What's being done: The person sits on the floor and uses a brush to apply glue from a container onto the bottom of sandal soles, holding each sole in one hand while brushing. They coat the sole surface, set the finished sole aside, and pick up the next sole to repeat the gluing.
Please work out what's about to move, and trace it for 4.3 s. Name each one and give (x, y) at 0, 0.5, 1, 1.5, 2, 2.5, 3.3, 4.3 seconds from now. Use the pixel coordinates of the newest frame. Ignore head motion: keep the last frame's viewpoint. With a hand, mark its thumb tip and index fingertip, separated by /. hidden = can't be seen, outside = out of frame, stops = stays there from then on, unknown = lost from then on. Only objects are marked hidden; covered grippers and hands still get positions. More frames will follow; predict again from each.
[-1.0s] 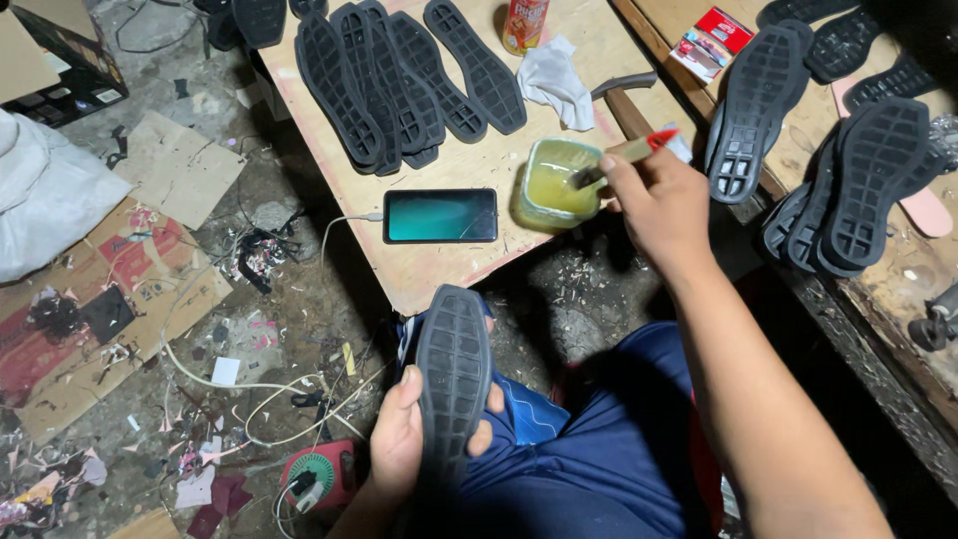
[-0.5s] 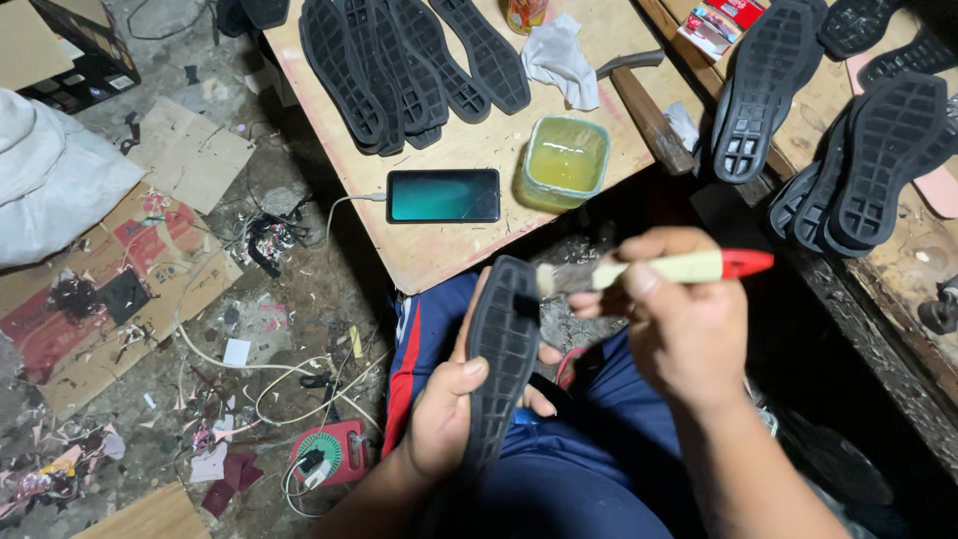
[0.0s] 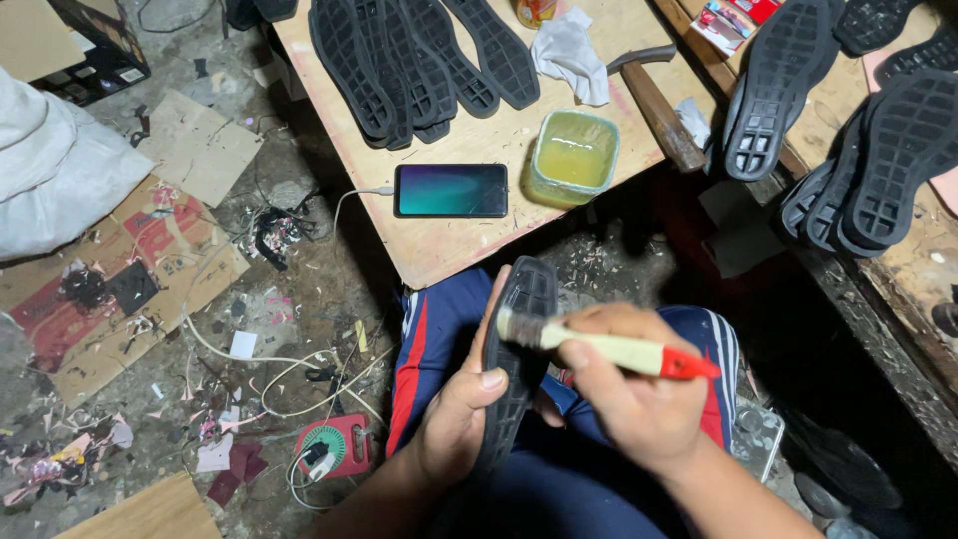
black rubber sole: (509, 371) (514, 378) (508, 374) (498, 368) (501, 358) (524, 376) (454, 375) (498, 347)
cream brush with red tip: (606, 349) (630, 326) (658, 313) (631, 354) (623, 392) (645, 282) (590, 152) (648, 293)
left hand: (498, 371)/(509, 277) (500, 383)/(524, 287) (481, 372)/(512, 276) (457, 357)/(498, 285) (464, 349)/(510, 288) (497, 369)/(534, 291) (432, 385)/(459, 327) (483, 368)/(506, 283)
right hand: (573, 353)/(580, 330) (598, 318)/(611, 299) (624, 306)/(628, 293) (599, 360)/(602, 346) (591, 400)/(586, 383) (606, 286)/(609, 265) (574, 162)/(587, 147) (626, 298)/(624, 279)

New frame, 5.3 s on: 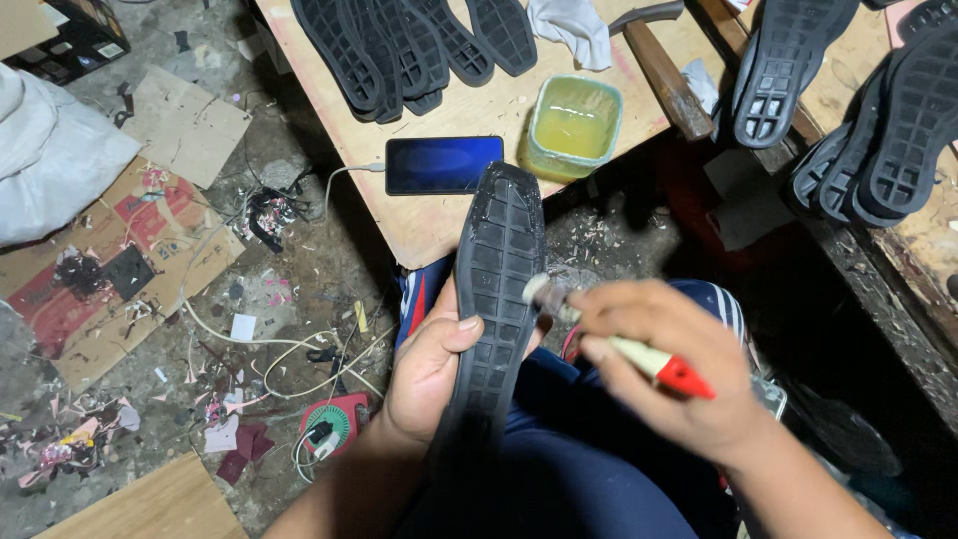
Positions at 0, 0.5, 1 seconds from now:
black rubber sole: (491, 311) (502, 348) (443, 340)
cream brush with red tip: (617, 340) (666, 147) (596, 104)
left hand: (472, 322)/(504, 243) (484, 388)/(519, 314) (393, 360)/(435, 291)
right hand: (591, 357)/(588, 335) (647, 156)/(651, 142) (581, 114)/(598, 102)

